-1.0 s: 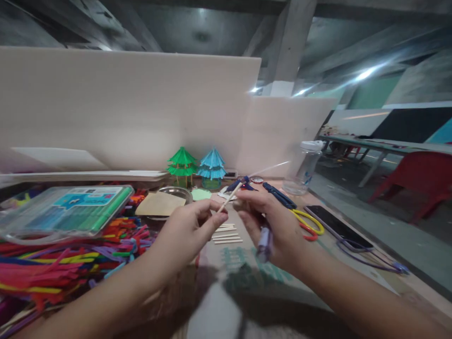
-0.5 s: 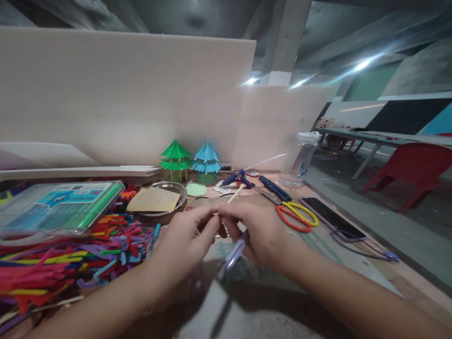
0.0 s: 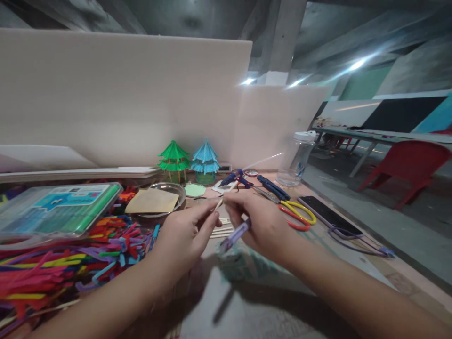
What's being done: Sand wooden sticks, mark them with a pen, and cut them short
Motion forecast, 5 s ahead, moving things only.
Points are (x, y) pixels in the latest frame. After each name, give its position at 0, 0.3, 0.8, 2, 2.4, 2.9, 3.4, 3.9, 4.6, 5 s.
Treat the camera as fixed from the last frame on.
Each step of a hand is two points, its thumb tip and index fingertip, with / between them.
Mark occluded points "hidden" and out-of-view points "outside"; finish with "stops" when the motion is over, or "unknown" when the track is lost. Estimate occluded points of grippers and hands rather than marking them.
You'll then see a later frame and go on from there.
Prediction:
purple pen: (235, 235) (233, 241) (238, 232) (227, 232) (287, 217) (262, 244) (259, 246) stops
thin wooden stick: (225, 196) (226, 199) (223, 207) (217, 184) (234, 227) (235, 236) (232, 241) (233, 243) stops
left hand: (215, 215)/(226, 209) (216, 216)/(225, 207) (222, 217)/(230, 214) (204, 199)/(212, 204) (220, 232)/(219, 241) (222, 251)/(226, 251) (224, 276)/(238, 263) (227, 275)/(236, 265) (233, 275)/(238, 264) (233, 285)/(239, 267)
right hand: (232, 213)/(219, 207) (231, 212)/(219, 208) (233, 216)/(226, 222) (213, 219)/(208, 224) (259, 212)/(252, 213) (244, 236)/(242, 242) (242, 242)/(240, 244) (242, 240)/(241, 246) (242, 242)/(238, 248) (242, 242)/(236, 247)

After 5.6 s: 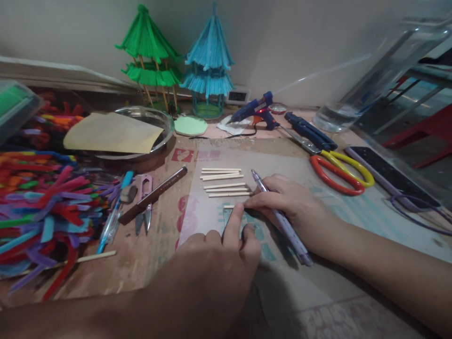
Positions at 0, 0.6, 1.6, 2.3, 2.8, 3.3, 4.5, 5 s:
purple pen: (280, 218) (280, 217) (280, 216) (280, 217) (346, 232) (327, 223) (323, 225) (323, 225)
left hand: (234, 255)/(242, 234) (230, 255)/(243, 232) (227, 250)/(240, 232) (234, 251)/(240, 232) (223, 248)/(239, 226) (225, 250)/(247, 226) (227, 249)/(243, 218) (219, 250)/(246, 229)
right hand: (252, 207)/(242, 212) (253, 206)/(243, 212) (253, 207)/(245, 213) (252, 208)/(242, 212) (284, 209)/(253, 199) (264, 205)/(279, 215) stops

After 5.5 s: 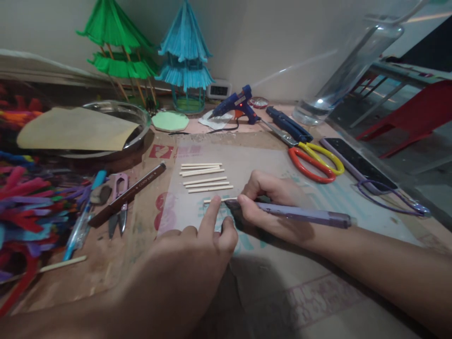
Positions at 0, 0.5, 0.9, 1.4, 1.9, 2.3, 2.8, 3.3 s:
purple pen: (293, 213) (291, 212) (289, 212) (290, 211) (301, 180) (408, 147) (342, 112) (294, 105)
left hand: (201, 246)/(229, 225) (208, 247)/(227, 224) (204, 247)/(228, 224) (205, 247)/(229, 226) (187, 240)/(217, 228) (154, 183)/(162, 188) (112, 136)/(122, 161) (64, 112)/(101, 139)
right hand: (240, 198)/(254, 208) (239, 198)/(254, 206) (238, 200)/(251, 209) (239, 198)/(253, 206) (252, 162)/(255, 173) unknown

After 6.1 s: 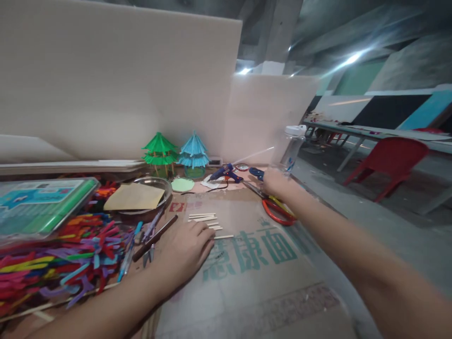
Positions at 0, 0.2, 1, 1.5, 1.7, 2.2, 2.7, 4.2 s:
thin wooden stick: (221, 237) (221, 237) (221, 237) (221, 237) (224, 238) (213, 204) (228, 229) (261, 303)
blue pipe cutter: hidden hidden (271, 216) (292, 208) (299, 204) (260, 230) (248, 241) (256, 286)
left hand: (212, 241)/(213, 241) (215, 242)/(218, 238) (237, 255)/(235, 234) (225, 241)/(227, 229) (213, 238)/(213, 241) (202, 219)/(204, 220) (213, 246)/(219, 250) (218, 284)/(229, 301)

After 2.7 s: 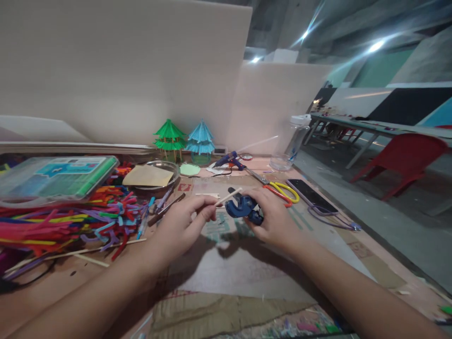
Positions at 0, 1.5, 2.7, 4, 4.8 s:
thin wooden stick: (227, 197) (250, 247) (261, 269) (249, 253) (258, 284)
blue pipe cutter: (244, 208) (247, 233) (251, 247) (255, 230) (262, 242)
left hand: (214, 207)/(219, 212) (217, 231)/(226, 245) (223, 243)/(231, 260) (229, 252)/(234, 214) (232, 249)/(228, 260)
right hand: (245, 215)/(239, 197) (258, 217)/(245, 212) (258, 221)/(254, 221) (274, 203)/(271, 201) (268, 202)/(275, 198)

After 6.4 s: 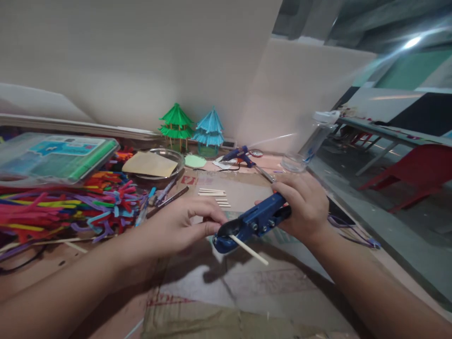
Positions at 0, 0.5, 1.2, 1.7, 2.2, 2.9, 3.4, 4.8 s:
thin wooden stick: (244, 247) (255, 261) (258, 266) (259, 269) (264, 261) (192, 248) stops
blue pipe cutter: (253, 223) (256, 233) (261, 235) (263, 237) (262, 239) (273, 234) (267, 206) (301, 178)
left hand: (224, 226)/(224, 238) (223, 231)/(230, 249) (223, 236)/(231, 255) (223, 237)/(231, 257) (226, 240)/(232, 265) (205, 207)/(208, 212) (193, 194)/(194, 196) (229, 186)/(229, 188)
right hand: (272, 198)/(268, 188) (262, 203)/(268, 197) (267, 202)/(273, 196) (268, 206)/(275, 202) (267, 206)/(276, 207) (279, 204)/(277, 202) (284, 207)/(281, 202) (306, 190)/(307, 178)

